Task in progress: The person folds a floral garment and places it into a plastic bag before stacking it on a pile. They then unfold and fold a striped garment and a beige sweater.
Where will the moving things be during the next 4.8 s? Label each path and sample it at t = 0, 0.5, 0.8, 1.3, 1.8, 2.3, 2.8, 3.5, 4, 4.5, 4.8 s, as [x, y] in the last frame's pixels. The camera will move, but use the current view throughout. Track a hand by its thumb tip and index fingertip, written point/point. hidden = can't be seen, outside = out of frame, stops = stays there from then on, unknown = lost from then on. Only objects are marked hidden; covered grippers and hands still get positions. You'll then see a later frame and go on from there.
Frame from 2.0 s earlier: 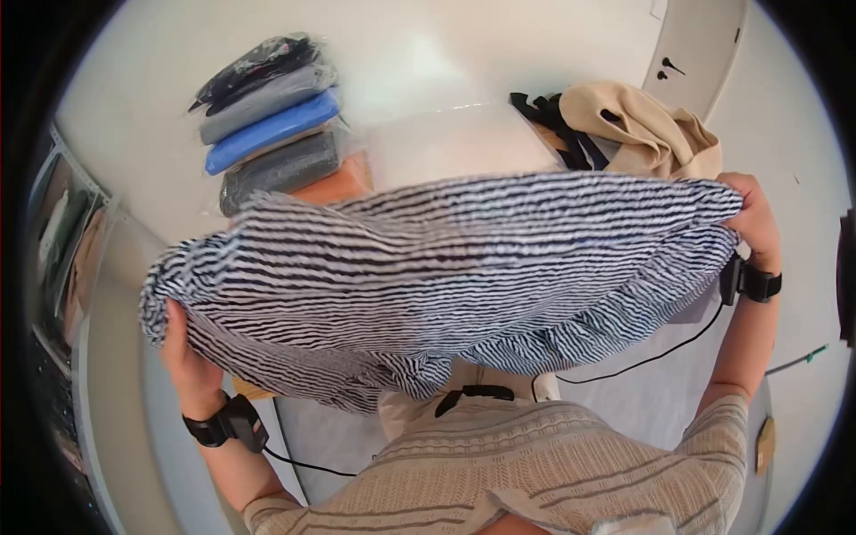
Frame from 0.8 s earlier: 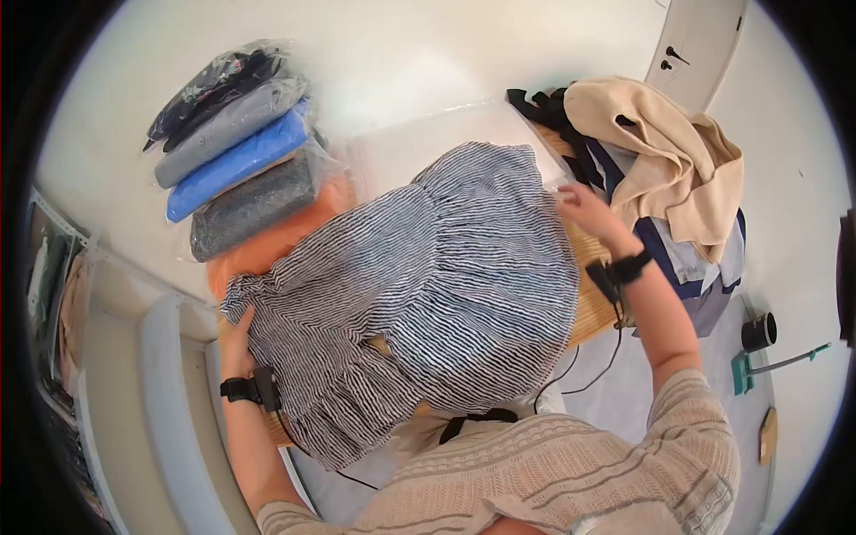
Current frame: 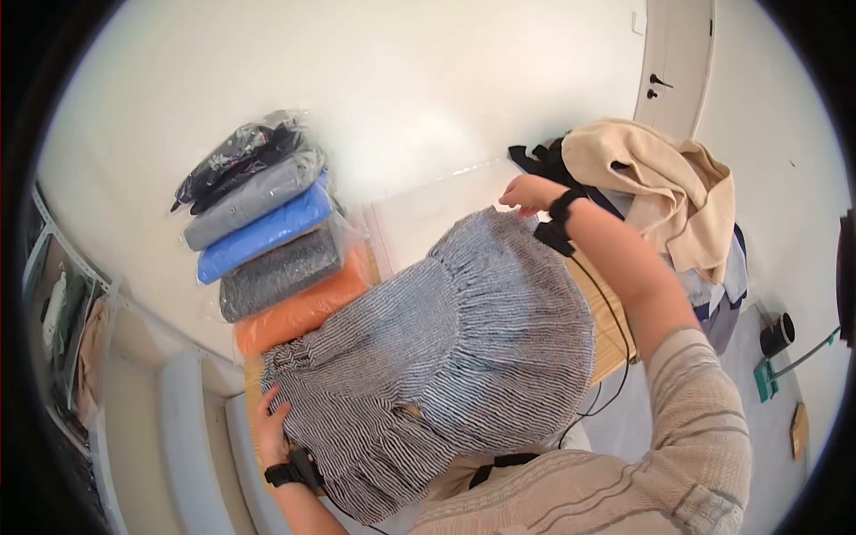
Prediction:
navy and white striped garment: [435, 354] [429, 355] [431, 356] [429, 359] [414, 384] [416, 385] [418, 363] [430, 351] [445, 359] stops
left hand: [288, 406]/[278, 386] [289, 407]/[280, 389] [289, 408]/[279, 391] [287, 409]/[279, 391] [275, 426]/[264, 412] [351, 517]/[361, 492] [300, 417]/[301, 405] [308, 438]/[293, 412] [401, 445]/[394, 408] [396, 459]/[389, 425] [436, 468]/[452, 427]
right hand: [500, 200]/[507, 206] [478, 214]/[486, 218] [482, 229]/[485, 225] [488, 178]/[488, 169] [497, 439]/[473, 422] [500, 438]/[478, 425] [501, 434]/[482, 421] [500, 433]/[482, 420] [534, 428]/[514, 421] [580, 404]/[552, 388] [577, 401]/[548, 396]

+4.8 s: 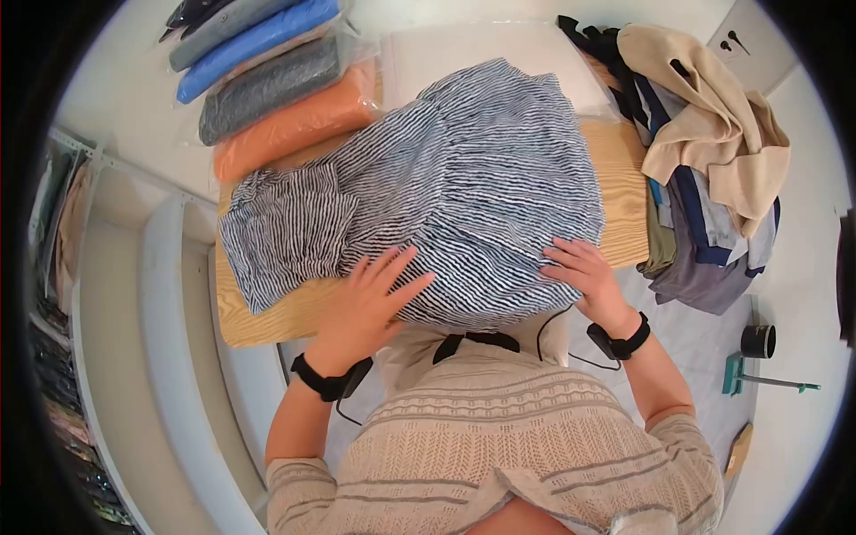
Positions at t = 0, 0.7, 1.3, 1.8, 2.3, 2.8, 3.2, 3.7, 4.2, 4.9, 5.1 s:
navy and white striped garment: [435, 201] [445, 203] [435, 185] [441, 184] [450, 189] [449, 190] [436, 181] [426, 177] [432, 193] [408, 209] [408, 209]
left hand: [401, 324]/[428, 275] [400, 320]/[434, 279] [400, 235]/[394, 216] [440, 258]/[461, 234] [452, 248]/[469, 216] [446, 258]/[457, 218] [446, 265]/[460, 231] [446, 263]/[463, 230] unknown
right hand: [576, 287]/[547, 269] [551, 290]/[530, 275] [561, 220]/[555, 214] [557, 244]/[556, 216] [575, 220]/[577, 208] [614, 234]/[601, 221] [524, 83]/[516, 59] [522, 47]/[525, 41] [567, 211]/[563, 197] [476, 216]/[455, 171] [500, 256]/[487, 216]

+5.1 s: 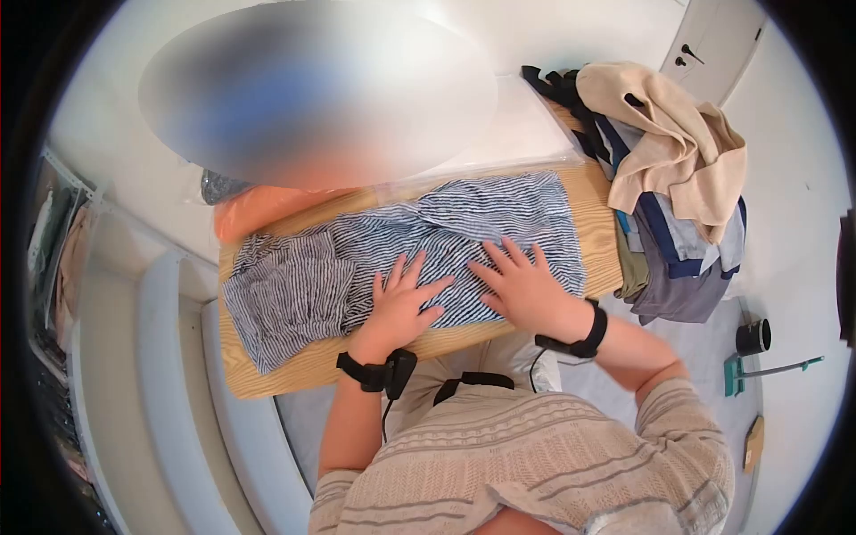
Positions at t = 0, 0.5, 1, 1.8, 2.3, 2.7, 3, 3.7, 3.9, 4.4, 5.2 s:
navy and white striped garment: [415, 261] [415, 261] [392, 274] [480, 244] [475, 255] [482, 258] [477, 265] [541, 249] [532, 253] [530, 256] [518, 287]
left hand: [441, 312]/[450, 282] [374, 331]/[371, 304] [270, 327]/[239, 324] [438, 263]/[433, 230] [373, 286]/[359, 260] [375, 279]/[376, 267] [404, 255]/[404, 228] [537, 315]/[535, 251] [512, 300]/[524, 261] [544, 336]/[558, 280] [474, 352]/[496, 322]
right hand: [486, 300]/[471, 267] [518, 306]/[503, 282] [426, 338]/[413, 305] [433, 340]/[424, 307] [471, 359]/[455, 337] [475, 297]/[480, 260] [479, 299]/[471, 271] [515, 316]/[509, 313] [569, 285]/[560, 291] [571, 275]/[566, 254] [560, 359]/[545, 306]

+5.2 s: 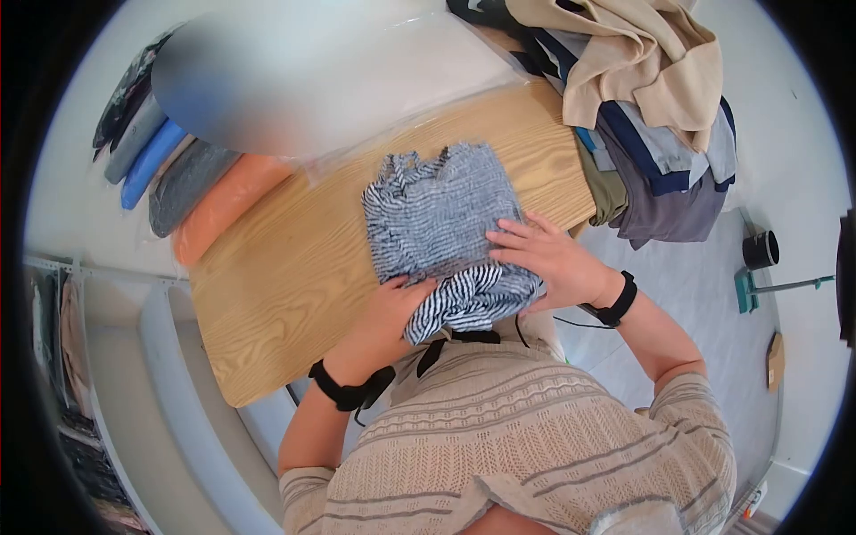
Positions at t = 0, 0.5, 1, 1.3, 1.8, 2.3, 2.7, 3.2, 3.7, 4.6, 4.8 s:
navy and white striped garment: [448, 241] [448, 261] [440, 228] [440, 223] [426, 231] [453, 261] [484, 229] [553, 165] [552, 165] [609, 205] [626, 213]
clear plastic bag: hidden hidden hidden hidden hidden hidden hidden [401, 73] [402, 72] [424, 131] [428, 170]
left hand: [424, 319]/[441, 282] [420, 345]/[420, 291] [383, 233]/[386, 241] [383, 227]/[384, 243] [394, 240]/[370, 232] [424, 297]/[416, 261] [368, 224]/[365, 186] [324, 144]/[325, 135] [327, 142]/[327, 145] [393, 197]/[381, 176] [421, 244]/[399, 215]
right hand: [527, 310]/[492, 255] [500, 277]/[475, 252] [500, 232]/[498, 230] [482, 246]/[462, 222] [433, 235]/[425, 227] [455, 239]/[439, 173] [494, 249]/[476, 214] [561, 173]/[535, 165] [556, 175]/[532, 169] [621, 216]/[596, 203] [634, 228]/[612, 214]

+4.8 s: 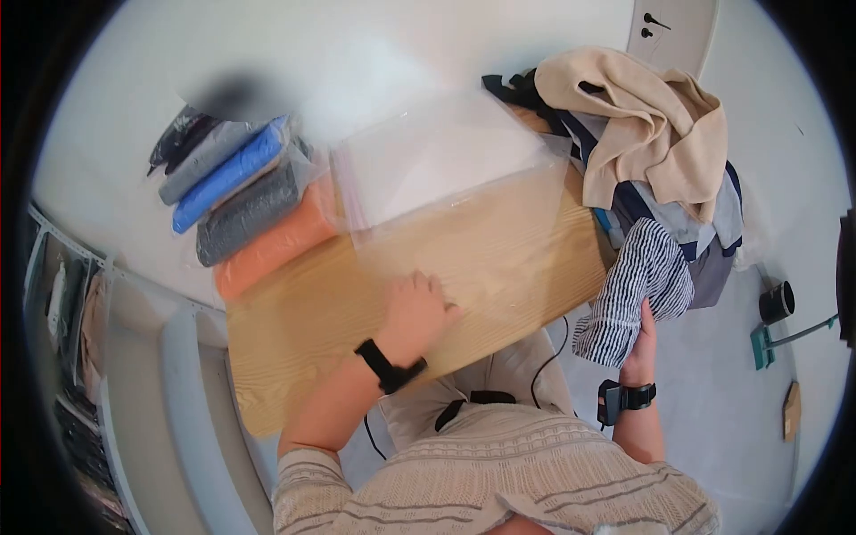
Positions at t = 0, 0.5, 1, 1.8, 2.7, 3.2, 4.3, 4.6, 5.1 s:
navy and white striped garment: [635, 288] [635, 285] [630, 290] [599, 311] [504, 274] [452, 223] [428, 222] [429, 222] [431, 243]
clear plastic bag: [461, 247] [459, 250] [464, 260] [460, 257] [456, 251] [462, 251] [464, 277] [471, 274] [450, 305]
left hand: [452, 313]/[434, 286] [455, 369]/[447, 329] [464, 363]/[462, 327] [467, 328]/[464, 293] [468, 342]/[489, 295] [490, 365]/[516, 330] [407, 369]/[402, 344] [434, 343]/[413, 315] [377, 376]/[364, 338]
right hand: [642, 301]/[623, 288] [644, 299]/[626, 285] [644, 300]/[623, 286] [610, 334]/[598, 305] [512, 267]/[498, 268] [460, 214]/[437, 220] [529, 363]/[510, 344] [583, 298]/[586, 297] [558, 296]/[549, 258]

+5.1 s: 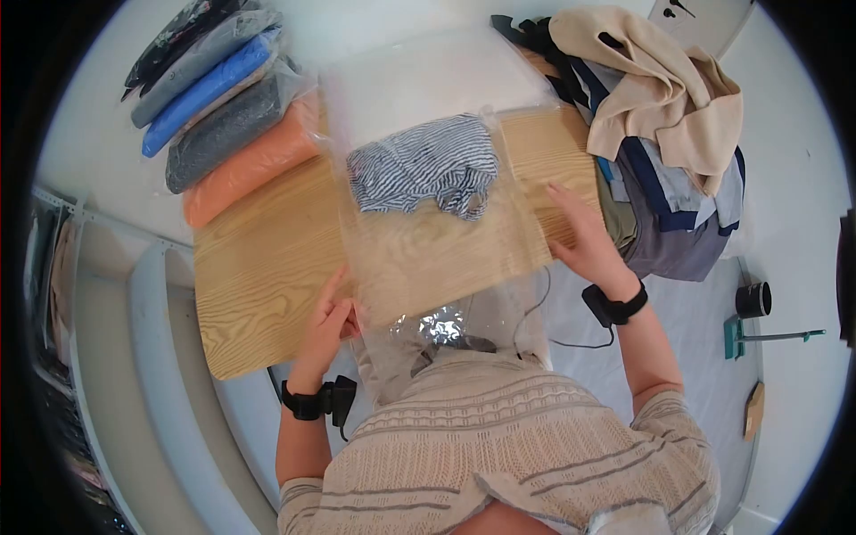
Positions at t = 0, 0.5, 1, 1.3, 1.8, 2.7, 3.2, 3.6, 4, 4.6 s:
navy and white striped garment: [424, 165] [424, 172] [427, 190] [427, 204] [430, 206] [438, 216] [446, 225] stops
clear plastic bag: [439, 234] [437, 242] [436, 243] [431, 241] [433, 235] [439, 232] [450, 225] [451, 220] [453, 222] [447, 214]
left hand: [352, 309]/[340, 266] [361, 283]/[372, 267] [353, 291]/[364, 275] [344, 263]/[359, 267] [342, 239]/[355, 255] [353, 302]/[368, 267] [343, 217]/[362, 273] [349, 222]/[365, 268] [352, 221]/[365, 269] [399, 222]/[389, 196]
right hand: [558, 237]/[554, 194] [532, 233]/[519, 219] [544, 245]/[530, 230] [539, 227]/[525, 227] [560, 208]/[542, 220] [556, 259]/[548, 250] [559, 195]/[555, 228] [576, 232]/[562, 235] [583, 231]/[584, 241] [451, 243]/[439, 210]

